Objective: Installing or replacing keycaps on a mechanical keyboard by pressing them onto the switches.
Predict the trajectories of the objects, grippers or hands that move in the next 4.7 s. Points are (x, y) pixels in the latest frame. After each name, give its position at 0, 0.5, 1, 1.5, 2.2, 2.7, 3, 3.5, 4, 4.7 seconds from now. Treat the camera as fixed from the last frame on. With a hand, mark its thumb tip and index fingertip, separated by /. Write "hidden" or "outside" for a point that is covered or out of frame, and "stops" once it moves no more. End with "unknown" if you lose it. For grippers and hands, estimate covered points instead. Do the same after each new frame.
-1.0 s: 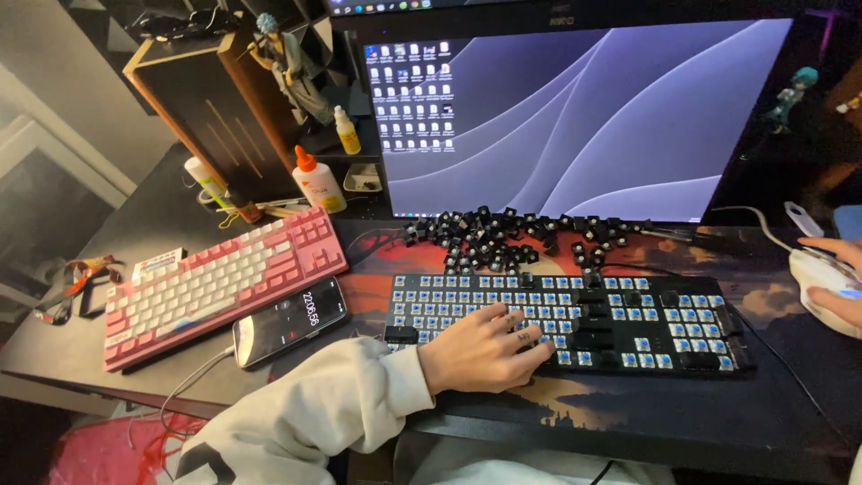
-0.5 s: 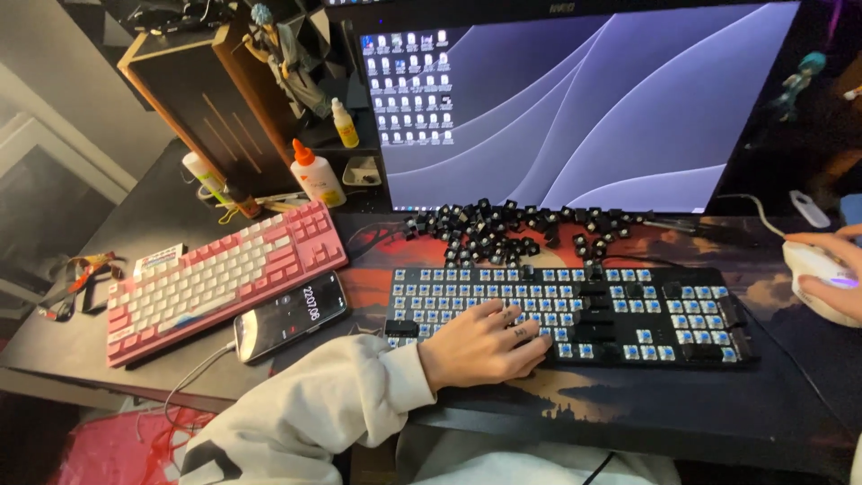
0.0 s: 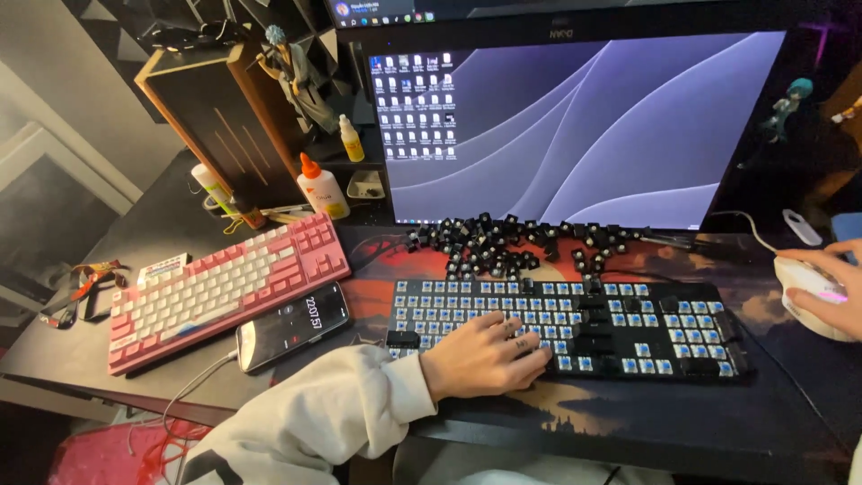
black keycap: hidden hidden hidden hidden hidden (577, 255) (564, 277) (534, 325) (521, 332) (521, 333)
left hand: (544, 361)/(539, 353) (548, 362)/(539, 353) (546, 363)/(535, 355) (547, 360)/(534, 353) (531, 367)/(529, 321) (533, 367)/(525, 329) (540, 354)/(534, 311) (540, 341)/(552, 318) (533, 339)/(517, 323) (532, 341)/(518, 325)
right hand: (791, 291)/(783, 247) (790, 293)/(783, 243) (792, 284)/(786, 244) (798, 287)/(790, 245) (613, 265)/(605, 255) (573, 263)/(579, 266) (561, 266)/(565, 262) (573, 350)/(597, 324) (787, 286)/(785, 233) (795, 301)/(788, 253)

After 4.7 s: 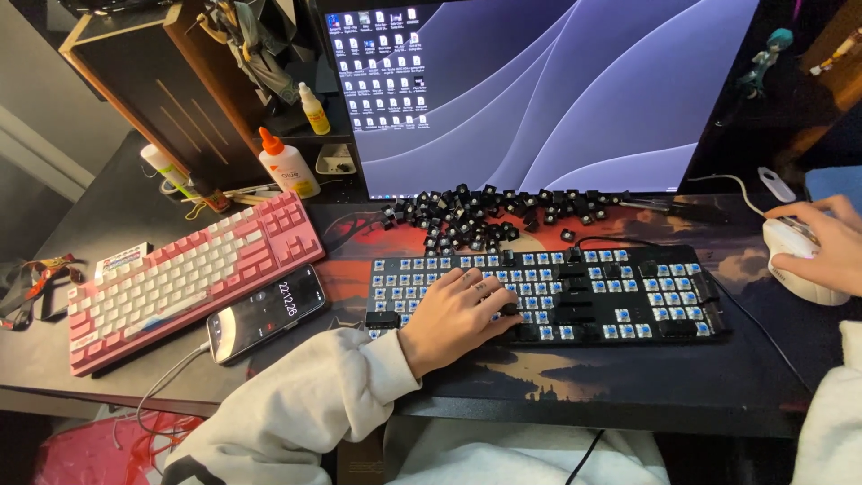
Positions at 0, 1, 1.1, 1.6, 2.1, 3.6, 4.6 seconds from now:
left hand: (523, 315)/(508, 301) (524, 314)/(516, 298) (522, 312)/(519, 294) (518, 305)/(524, 289) (521, 310)/(517, 295) stops

